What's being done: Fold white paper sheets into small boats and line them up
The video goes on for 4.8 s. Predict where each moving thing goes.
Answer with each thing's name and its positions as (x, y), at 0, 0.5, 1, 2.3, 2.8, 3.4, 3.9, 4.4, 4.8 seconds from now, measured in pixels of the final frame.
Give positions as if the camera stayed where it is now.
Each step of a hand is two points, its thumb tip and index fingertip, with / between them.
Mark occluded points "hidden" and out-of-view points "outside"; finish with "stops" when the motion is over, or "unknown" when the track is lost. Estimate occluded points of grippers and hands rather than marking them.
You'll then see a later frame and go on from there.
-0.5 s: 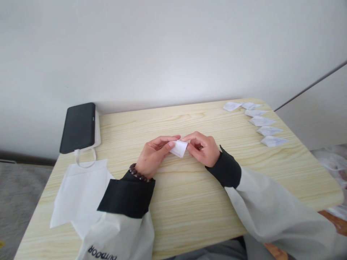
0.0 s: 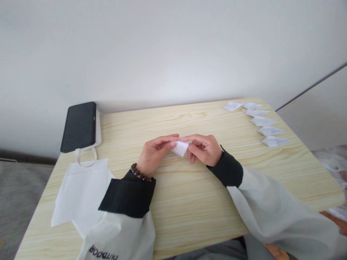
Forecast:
left hand: (178, 143)/(179, 141) (181, 145)/(180, 141) (180, 146)/(177, 144) (180, 146)/(176, 139) (177, 144)/(173, 143) (177, 143)/(172, 142) (178, 143)/(174, 139) stops

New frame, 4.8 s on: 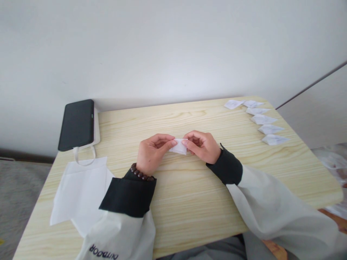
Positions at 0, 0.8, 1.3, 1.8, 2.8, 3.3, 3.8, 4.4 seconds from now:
folded white paper boat: (179, 146) (180, 147) (180, 144) (179, 144) (174, 141) (175, 143) (176, 144) (179, 149)
left hand: (178, 142)/(174, 139) (179, 143)/(178, 143) (179, 145)/(178, 142) (180, 143)/(178, 142) (185, 151)/(177, 142) (184, 152)/(178, 147) (185, 153)/(180, 144) (186, 157)/(182, 154)

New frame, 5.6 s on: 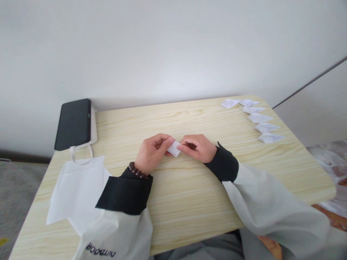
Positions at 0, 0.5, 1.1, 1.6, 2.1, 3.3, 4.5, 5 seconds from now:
left hand: (176, 140)/(175, 143) (177, 154)/(175, 139) (176, 152)/(177, 146) (175, 147)/(175, 146) (172, 143)/(174, 144) (172, 144)/(176, 144) stops
right hand: (178, 148)/(184, 152) (181, 144)/(186, 150) (184, 151)/(181, 148) (183, 145)/(181, 146) (181, 140)/(184, 144) (185, 143)/(185, 141) (181, 143)/(183, 143) (182, 141)/(182, 140)

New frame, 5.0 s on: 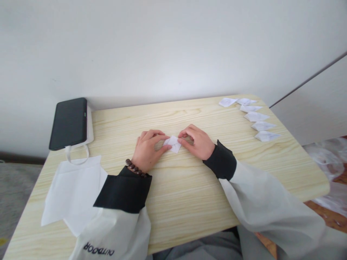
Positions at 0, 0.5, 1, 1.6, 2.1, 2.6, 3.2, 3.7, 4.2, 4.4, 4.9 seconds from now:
left hand: (169, 146)/(169, 138) (174, 145)/(171, 144) (169, 138)/(170, 138) (168, 139)/(167, 132) (170, 145)/(169, 143) (170, 146)/(171, 145) (174, 146)/(173, 146) (173, 147)/(171, 148) (167, 150)/(175, 147) (165, 152)/(174, 149) (174, 150)/(171, 151)
right hand: (179, 140)/(179, 139) (176, 142)/(181, 145) (179, 141)/(180, 142) (180, 142)/(180, 140) (178, 142)/(178, 141) (182, 143)/(177, 145) (176, 146)/(177, 143) (177, 145)/(178, 145) (184, 146)/(178, 147) (185, 147)/(178, 148) (186, 147)/(178, 148)

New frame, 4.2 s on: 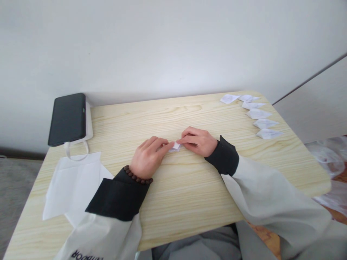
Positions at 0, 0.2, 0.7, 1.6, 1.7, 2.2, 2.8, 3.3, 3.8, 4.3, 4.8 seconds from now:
folded white paper boat: (176, 146) (176, 146) (176, 146) (175, 144) (174, 145) (171, 142) (171, 143) (169, 144) (170, 145) (168, 142) (168, 141)
left hand: (167, 147)/(175, 145) (165, 149)/(175, 146) (174, 147)/(171, 148) (172, 143)/(173, 144) (171, 142)/(172, 144) (177, 148)/(173, 143) (166, 135)/(167, 148) (175, 148)/(173, 147) (165, 136)/(160, 159) (173, 145)/(174, 147) (174, 143)/(173, 144)
right hand: (184, 143)/(178, 145) (186, 144)/(178, 146) (187, 144)/(178, 145) (178, 146)/(180, 144) stops

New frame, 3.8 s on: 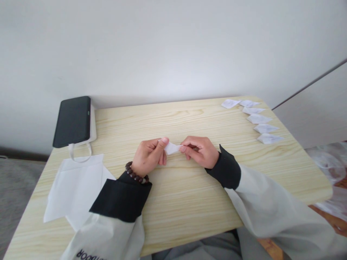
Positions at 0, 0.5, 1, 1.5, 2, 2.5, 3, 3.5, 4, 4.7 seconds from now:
left hand: (167, 139)/(162, 161) (175, 148)/(176, 150) (177, 147)/(175, 147) (171, 139)/(173, 145) (178, 143)/(176, 138) (179, 148)/(180, 141) (175, 145)/(173, 136) (166, 145)/(168, 138) (168, 143)/(168, 141) (172, 143)/(172, 136)
right hand: (180, 149)/(182, 153) (181, 150)/(182, 153) (180, 150)/(182, 153) (180, 151)/(180, 154) (178, 155)/(180, 153) (177, 154)/(181, 154) (182, 146)/(184, 152) (180, 144)/(183, 150) (181, 143)/(183, 150) (181, 143)/(180, 140)

